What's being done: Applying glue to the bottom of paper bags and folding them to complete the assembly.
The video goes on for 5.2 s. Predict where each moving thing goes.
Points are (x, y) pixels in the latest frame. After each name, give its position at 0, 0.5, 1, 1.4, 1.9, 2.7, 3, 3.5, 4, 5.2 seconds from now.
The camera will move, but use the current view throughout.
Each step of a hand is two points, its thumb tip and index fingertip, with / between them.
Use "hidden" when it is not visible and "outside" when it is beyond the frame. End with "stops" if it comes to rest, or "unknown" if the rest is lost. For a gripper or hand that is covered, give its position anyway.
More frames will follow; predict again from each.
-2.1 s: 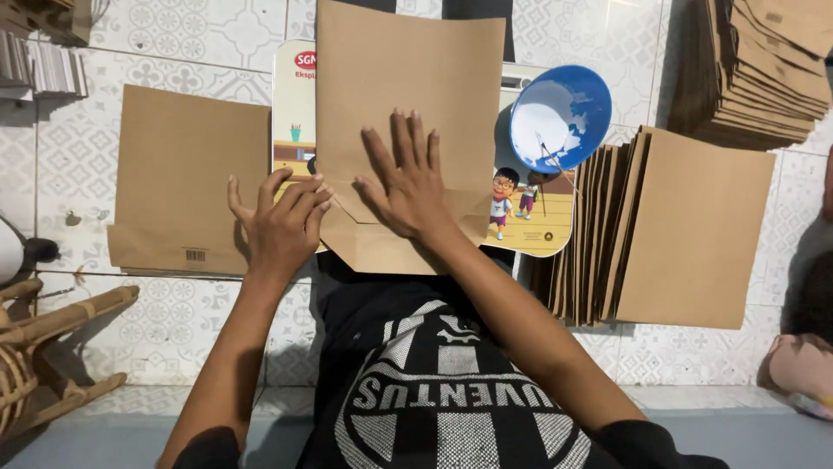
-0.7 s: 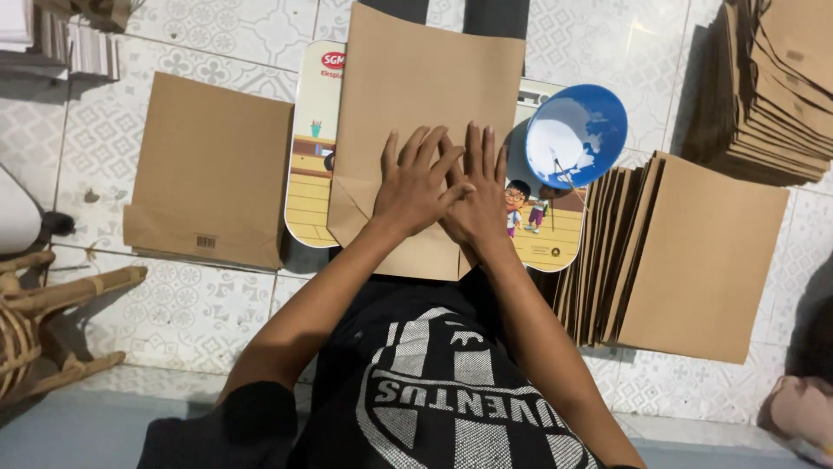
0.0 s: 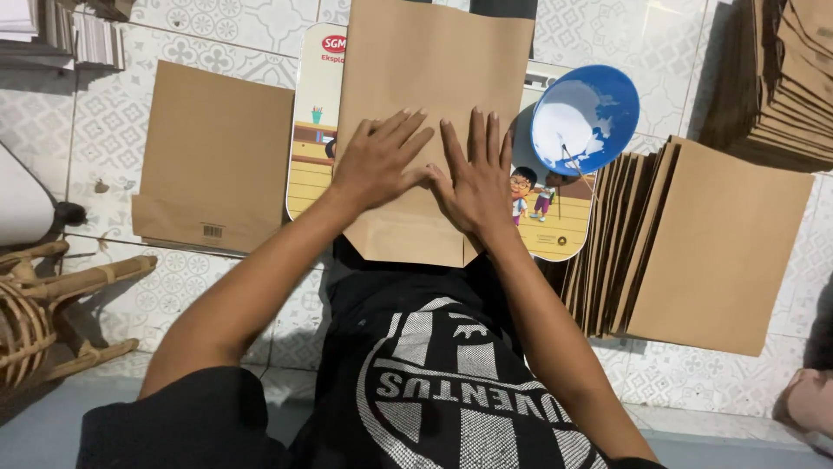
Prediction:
brown paper bag: (433, 133) (433, 131) (430, 131) (431, 133) (428, 132) (426, 132) (415, 115) (348, 75) (373, 70) (381, 68)
thin glue brush: (578, 169) (578, 169) (578, 169) (578, 169) (578, 169) (578, 169) (578, 169) (578, 169) (587, 171) (605, 164)
left hand: (437, 174)/(436, 125) (441, 172)/(432, 139) (432, 180)/(434, 135) (393, 145)/(402, 120) (357, 209)/(344, 172) (363, 228)/(366, 214) (362, 218)/(359, 188) (376, 193)/(356, 166) (394, 186)/(378, 186) (404, 199)/(378, 204)
right hand: (427, 169)/(444, 121) (429, 167)/(445, 121) (430, 169)/(443, 121) (429, 170)/(443, 122) (424, 169)/(440, 122) (423, 165)/(438, 118) (455, 192)/(450, 180) (598, 211)/(604, 219) (593, 192)/(601, 186) (626, 187)/(629, 180)

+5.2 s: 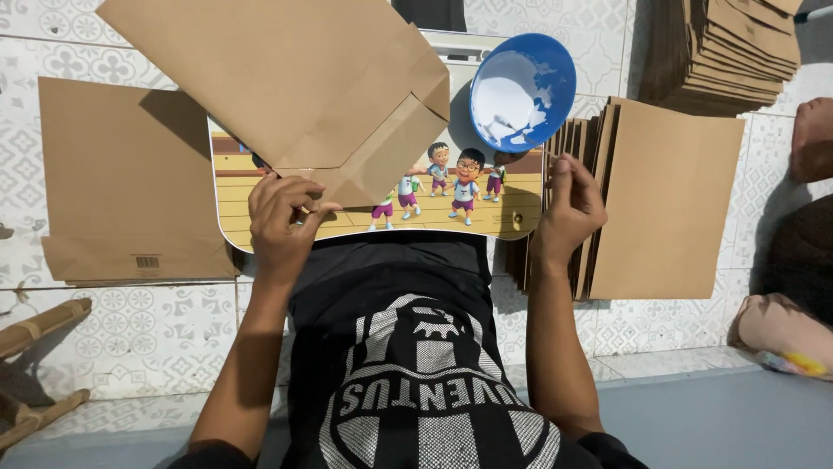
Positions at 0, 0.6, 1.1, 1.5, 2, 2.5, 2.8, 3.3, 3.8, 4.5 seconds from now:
brown paper bag: (292, 63) (290, 67) (298, 76) (303, 89) (305, 89) (306, 87) (305, 88) (305, 86) (297, 84) (302, 80)
thin glue brush: (541, 141) (536, 140) (525, 144) (427, 199) (447, 181) (451, 178) (450, 176) (439, 188) (462, 159) (464, 158)
left hand: (342, 202)/(315, 211) (323, 183)/(325, 184) (361, 198)/(338, 159) (363, 200)/(342, 163) (364, 201)/(342, 164) (364, 199)/(344, 164) (364, 199)/(343, 164) (364, 199)/(345, 164) (362, 198)/(345, 163) (359, 196)/(355, 172)
right hand: (563, 162)/(566, 155) (572, 168)/(567, 164) (569, 171)/(558, 169) (462, 211)/(463, 220) (469, 197)/(468, 209) (472, 188)/(473, 194) (471, 189)/(470, 198) (459, 197)/(462, 203) (484, 172)/(483, 179) (485, 171)/(483, 183)

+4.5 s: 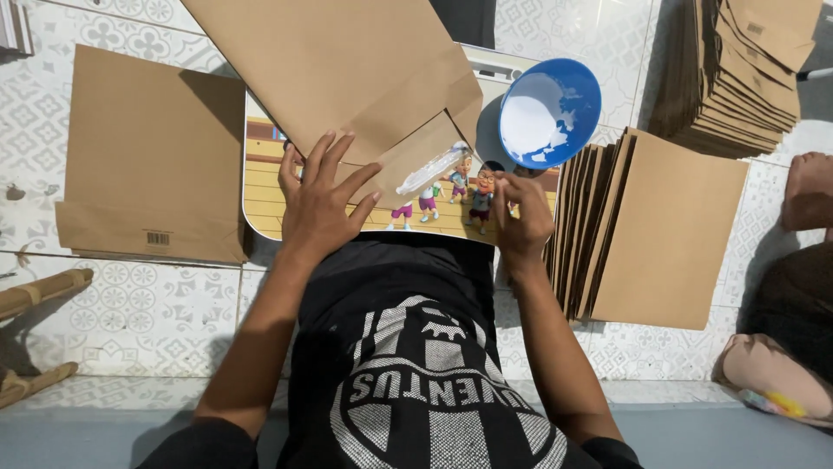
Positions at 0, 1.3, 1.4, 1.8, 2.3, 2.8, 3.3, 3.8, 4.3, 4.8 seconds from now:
thin glue brush: (484, 165) (417, 210) (447, 193) (420, 208) (435, 206) (449, 200) (444, 198) (450, 193) (428, 213) (461, 196)
left hand: (379, 191)/(377, 168) (377, 193)/(374, 169) (378, 194)/(375, 170) (379, 191)/(376, 170) (379, 192)/(376, 168) (380, 193)/(376, 169) (392, 205)/(377, 181) stops
right hand: (502, 180)/(500, 191) (430, 228)/(437, 236) (463, 207)/(464, 216) (429, 228)/(432, 235) (449, 223)/(455, 230) (460, 216)/(462, 222) (461, 213)/(463, 219) (461, 207)/(462, 211) (440, 228)/(442, 235) (477, 211)/(477, 217)

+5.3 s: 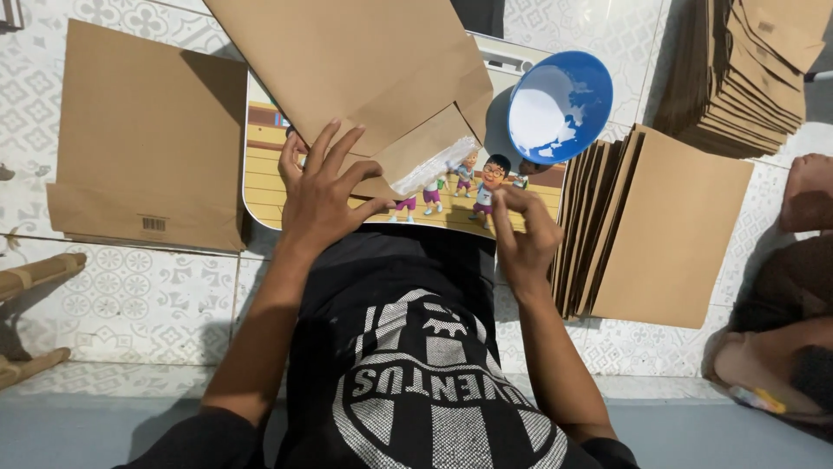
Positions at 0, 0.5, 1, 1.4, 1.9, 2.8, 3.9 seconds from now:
brown paper bag: (349, 64) (349, 64) (349, 66) (344, 63) (344, 63) (345, 65) (348, 41)
thin glue brush: (479, 179) (471, 180) (498, 162) (486, 177) (497, 168) (451, 193) (569, 139)
right hand: (498, 192)/(498, 197) (486, 194)/(486, 199) (518, 171)/(518, 179) (502, 186)/(502, 195) (518, 178)/(515, 186) (466, 205)/(467, 210) (594, 161)/(591, 168)

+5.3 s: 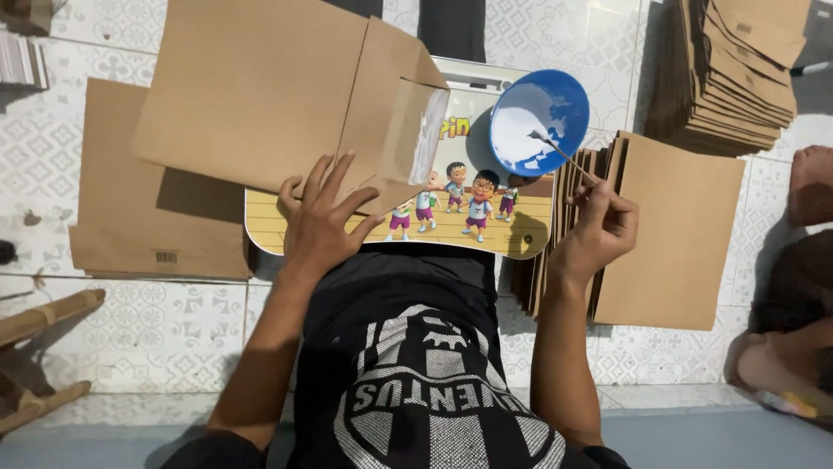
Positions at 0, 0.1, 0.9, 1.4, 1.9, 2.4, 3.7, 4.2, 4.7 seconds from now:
thin glue brush: (568, 158) (549, 159) (420, 223) (446, 209) (433, 204) (428, 201) (436, 206) (423, 197) (419, 210)
right hand: (607, 182)/(601, 194) (596, 187)/(589, 202) (435, 238)/(439, 244) (464, 217)/(465, 224) (451, 212)/(452, 219) (445, 210)/(445, 217) (453, 214)/(454, 219) (440, 203)/(440, 206) (433, 214)/(434, 217)

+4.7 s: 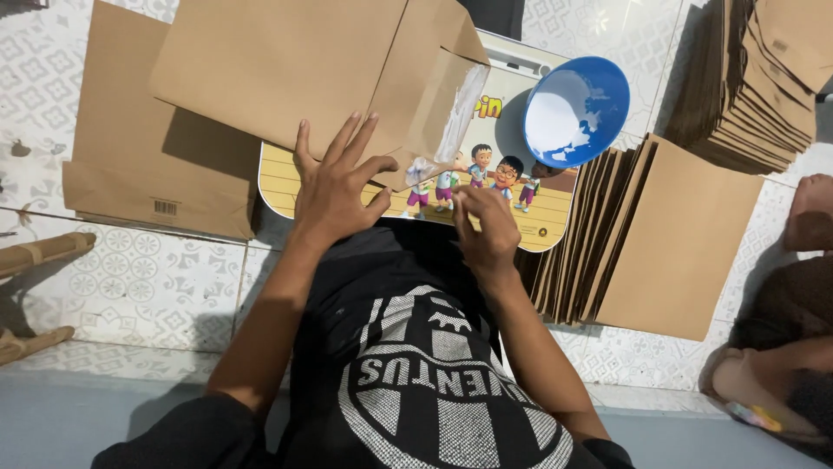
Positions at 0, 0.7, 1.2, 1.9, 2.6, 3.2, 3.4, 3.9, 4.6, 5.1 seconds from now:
brown paper bag: (320, 63) (319, 58) (319, 55) (324, 49) (335, 42) (334, 40) (337, 41) (334, 45) (329, 60) (334, 76)
thin glue brush: (441, 186) (438, 196) (436, 194) (448, 178) (467, 176) (447, 173) (460, 181) (437, 189) (564, 183) (575, 160)
left hand: (386, 190)/(392, 167) (386, 189)/(392, 166) (385, 187)/(390, 165) (385, 187)/(391, 164) (385, 185)/(392, 162) (385, 185)/(392, 162) (386, 183)/(392, 163) (387, 178)/(390, 163) (357, 176)/(374, 141) (420, 123)/(431, 104)
right hand: (456, 191)/(457, 195) (456, 206)/(458, 215) (452, 207)/(455, 213) (461, 188)/(463, 194) (481, 188)/(482, 194) (457, 185)/(459, 189) (471, 190)/(472, 193) (446, 202)/(447, 208) (590, 191)/(585, 202) (591, 172)/(591, 175)

